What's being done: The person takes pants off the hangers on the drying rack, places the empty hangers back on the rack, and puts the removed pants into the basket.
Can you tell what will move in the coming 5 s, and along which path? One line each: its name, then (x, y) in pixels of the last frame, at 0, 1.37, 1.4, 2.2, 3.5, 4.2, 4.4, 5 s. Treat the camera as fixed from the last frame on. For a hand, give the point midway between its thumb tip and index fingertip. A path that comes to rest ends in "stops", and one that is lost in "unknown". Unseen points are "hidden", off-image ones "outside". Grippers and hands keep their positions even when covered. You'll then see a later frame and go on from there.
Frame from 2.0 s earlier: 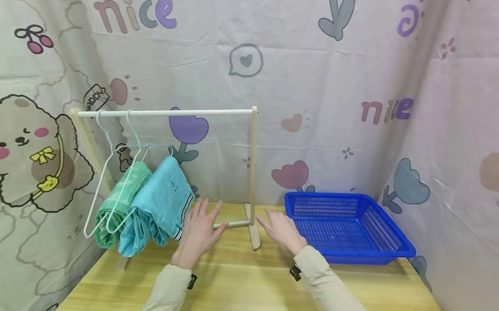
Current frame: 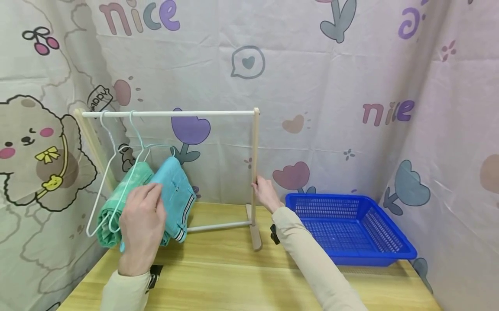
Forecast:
light blue pants: (173, 195) (172, 197) (172, 197) (177, 194) (203, 204) (211, 208) (213, 207) (209, 206)
mint green wire hanger: (143, 151) (146, 150) (146, 150) (157, 148) (183, 154) (201, 157) (202, 157) (189, 162)
left hand: (152, 190) (132, 182) (132, 182) (137, 180) (147, 195) (168, 197) (169, 196) (162, 199)
right hand: (247, 185) (247, 181) (248, 181) (248, 181) (247, 196) (221, 221) (219, 219) (224, 209)

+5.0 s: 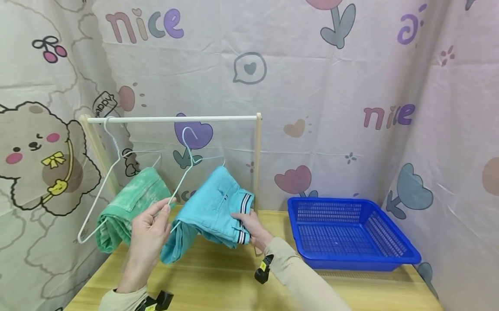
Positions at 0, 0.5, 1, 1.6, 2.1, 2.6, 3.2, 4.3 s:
light blue pants: (212, 209) (215, 202) (217, 190) (226, 178) (236, 172) (248, 191) (269, 199) hidden
mint green wire hanger: (192, 166) (191, 166) (197, 170) (194, 182) (185, 179) (179, 172) (176, 170) (175, 170)
left hand: (165, 202) (165, 202) (175, 202) (174, 211) (167, 208) (160, 205) stops
right hand: (227, 212) (231, 195) (231, 180) (239, 164) (251, 153) (259, 165) (280, 170) unknown

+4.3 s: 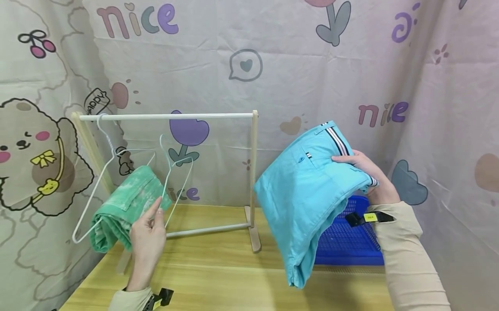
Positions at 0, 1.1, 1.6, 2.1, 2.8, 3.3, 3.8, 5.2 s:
light blue pants: hidden (321, 186) (332, 206) (335, 213) (337, 221) (339, 225) (340, 225) hidden

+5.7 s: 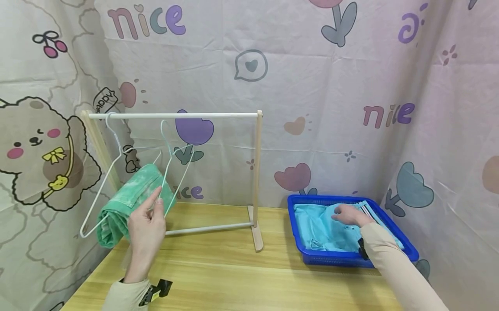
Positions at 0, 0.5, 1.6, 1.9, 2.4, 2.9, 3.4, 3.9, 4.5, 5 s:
mint green wire hanger: (171, 157) (167, 154) (158, 149) (154, 146) (155, 140) (161, 148) stops
left hand: (152, 193) (148, 193) (140, 187) (138, 185) (139, 176) (140, 176) (148, 179) (151, 185) (121, 193) (96, 198)
right hand: (331, 216) (298, 211) (255, 178) (251, 177) stops

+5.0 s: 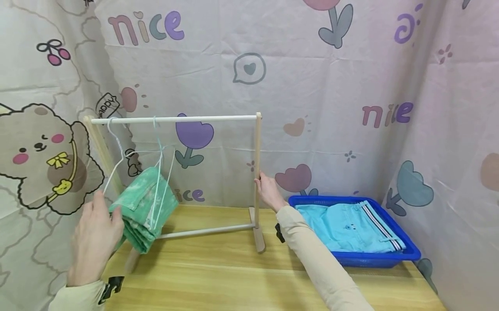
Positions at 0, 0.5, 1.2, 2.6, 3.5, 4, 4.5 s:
green tie-dye pants: (145, 206) (146, 205) (153, 195) (167, 215) (176, 211) (180, 213) (185, 212)
white wire hanger: (123, 158) (125, 158) (124, 152) (149, 170) (153, 169) (155, 170) (156, 177)
left hand: (98, 201) (105, 194) (104, 186) (132, 203) (144, 201) (144, 203) (141, 209)
right hand: (250, 180) (251, 176) (251, 179) (248, 182) (192, 236) (187, 228) (195, 209)

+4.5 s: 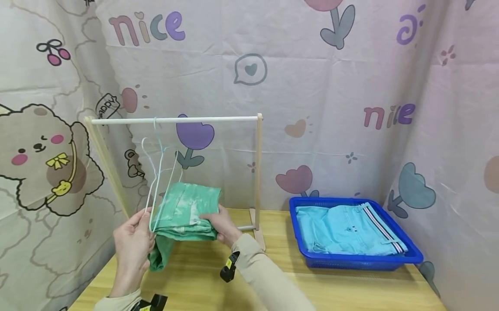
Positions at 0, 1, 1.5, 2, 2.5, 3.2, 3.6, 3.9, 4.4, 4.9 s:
green tie-dye pants: (186, 214) (188, 201) (189, 187) (195, 181) (201, 176) (216, 179) (225, 182) (234, 186) (244, 198) (261, 208)
white wire hanger: (156, 178) (160, 175) (162, 183) (161, 186) (161, 182) (148, 184) (145, 178) stops
left hand: (141, 210) (146, 212) (142, 215) (140, 217) (139, 215) (127, 219) (126, 214) (124, 211) stops
right hand: (195, 210) (195, 184) (198, 172) (203, 165) (210, 160) (223, 157) (226, 162) (232, 165) (242, 167) (258, 168)

